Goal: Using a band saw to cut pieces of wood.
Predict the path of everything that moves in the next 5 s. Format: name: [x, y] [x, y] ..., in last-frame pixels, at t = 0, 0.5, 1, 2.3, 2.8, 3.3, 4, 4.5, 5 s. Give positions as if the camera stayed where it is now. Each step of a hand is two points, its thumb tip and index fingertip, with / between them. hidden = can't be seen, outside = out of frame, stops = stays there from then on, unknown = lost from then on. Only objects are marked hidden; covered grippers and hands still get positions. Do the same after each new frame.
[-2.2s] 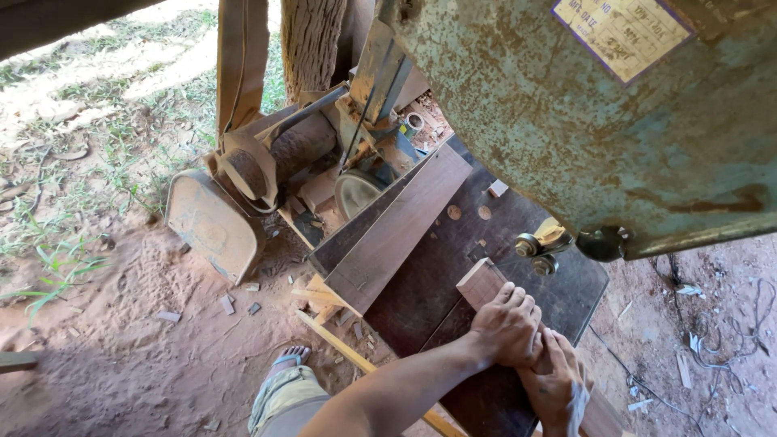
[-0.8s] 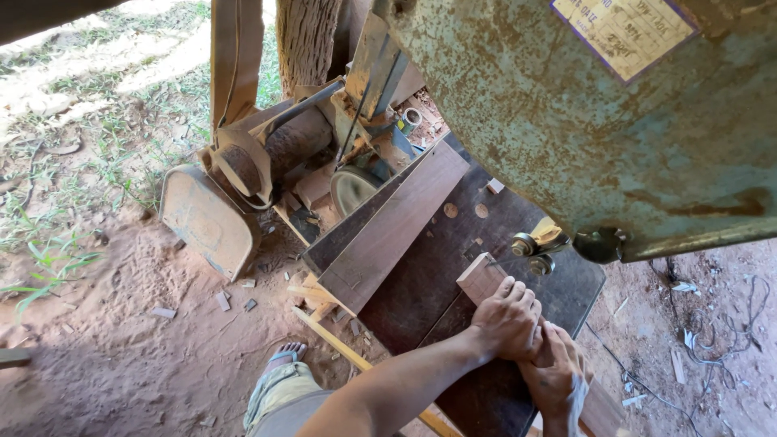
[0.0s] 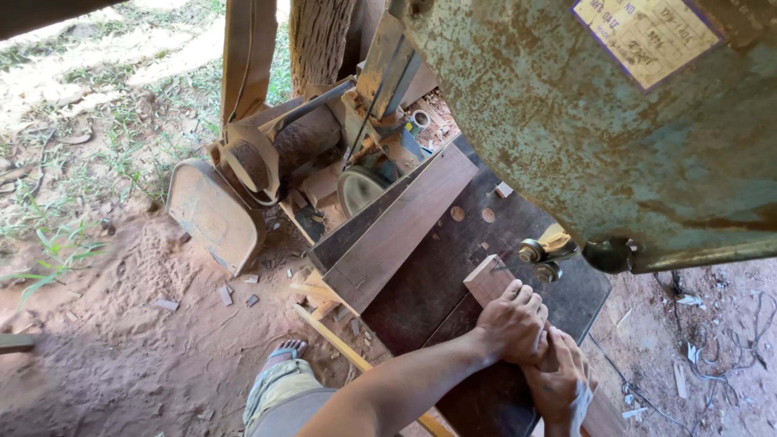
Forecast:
reddish-brown wooden plank: [551, 354] [549, 354] [550, 351] [552, 350] [553, 349] [555, 351] [482, 393] [395, 355] [488, 363]
left hand: [545, 330]/[537, 307] [547, 327]/[538, 307] [547, 327]/[540, 306] [549, 322]/[541, 303] [551, 320]/[543, 304] [554, 317]/[544, 307] [466, 371]/[485, 362] [403, 358]/[415, 353] [413, 392]/[429, 378]
right hand: [521, 356]/[551, 330] [522, 355]/[550, 329] [523, 353]/[550, 328] [524, 352]/[554, 326] [528, 350]/[555, 326] [530, 345]/[559, 324] [529, 361]/[537, 341] [524, 255]/[538, 239] [493, 376]/[534, 362]

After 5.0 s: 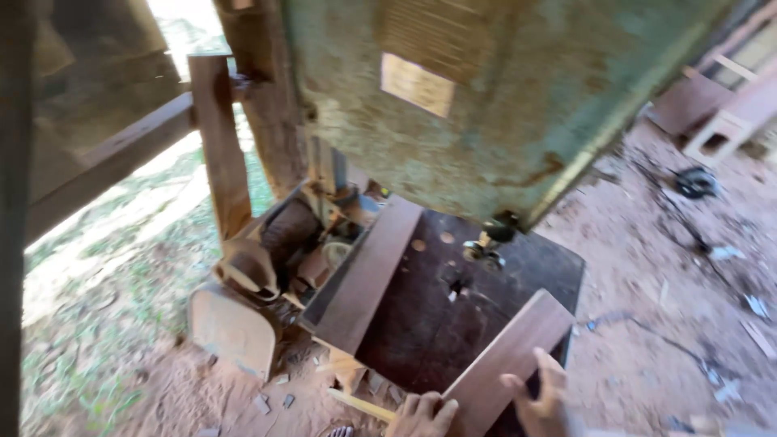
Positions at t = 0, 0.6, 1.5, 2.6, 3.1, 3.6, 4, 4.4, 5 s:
reddish-brown wooden plank: [500, 370] [523, 421] [534, 372] [528, 354] [527, 351] [528, 347] stops
left hand: [445, 424]/[455, 405] outside/[524, 412] [520, 353]/[506, 334] [514, 334]/[499, 318] [515, 331]/[501, 318] [514, 329]/[501, 315] stops
right hand: [510, 381]/[541, 354] outside/[518, 408] [517, 382]/[531, 344] [511, 368]/[528, 328] stops

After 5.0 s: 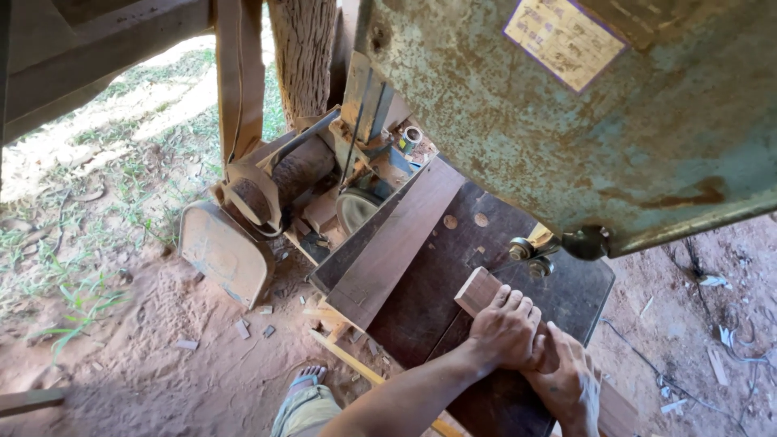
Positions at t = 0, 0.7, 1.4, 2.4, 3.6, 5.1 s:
left hand: [542, 333]/[530, 313] [540, 334]/[530, 312] [543, 331]/[531, 310] [548, 334]/[536, 314] [548, 324]/[537, 304] [552, 318]/[540, 299]
right hand: [519, 365]/[551, 329] [522, 364]/[552, 329] [522, 363]/[555, 326] [524, 363]/[558, 328] [525, 358]/[557, 322] [529, 352]/[561, 316]

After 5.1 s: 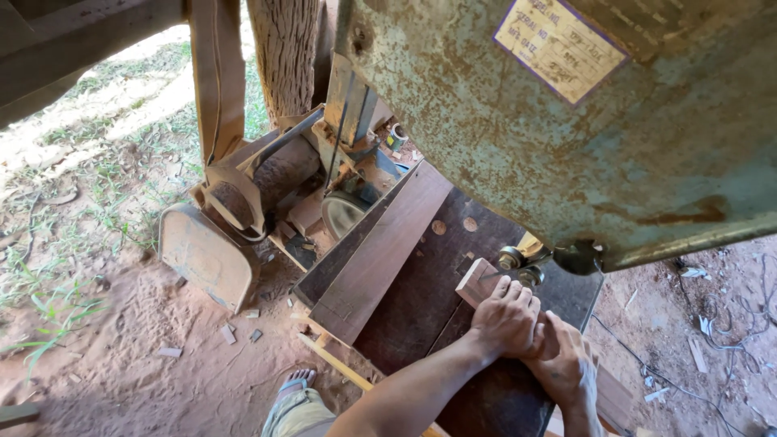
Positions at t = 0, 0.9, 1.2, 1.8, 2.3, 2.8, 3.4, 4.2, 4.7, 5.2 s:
reddish-brown wooden plank: [544, 342] [543, 339] [545, 339] [545, 335] [550, 339] [558, 354] [526, 380] outside outside outside
reddish-brown wooden plank: [384, 250] [384, 250] [384, 250] [384, 250] [384, 250] [384, 250] [384, 250] [369, 315] outside outside
left hand: [541, 320]/[529, 300] [541, 314]/[530, 293] [541, 311]/[529, 297] [541, 311]/[531, 297] [545, 315]/[533, 297] [548, 325]/[541, 301] [424, 328]/[410, 293] [355, 405]/[330, 313] outside outside
right hand: [519, 352]/[549, 316] [518, 349]/[550, 313] [517, 347]/[552, 312] [518, 345]/[552, 310] [521, 342]/[554, 309] [517, 341]/[556, 309] [512, 425]/[556, 408] outside outside unknown

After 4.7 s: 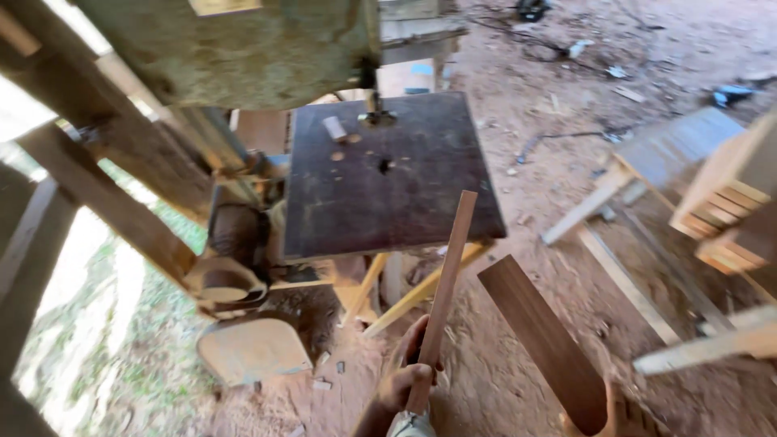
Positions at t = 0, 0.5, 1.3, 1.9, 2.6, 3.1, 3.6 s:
reddish-brown wooden plank: [552, 352] [633, 408] outside outside outside outside outside
reddish-brown wooden plank: [442, 303] [647, 415] outside outside outside outside outside
left hand: [425, 371]/[435, 317] outside outside outside outside outside outside

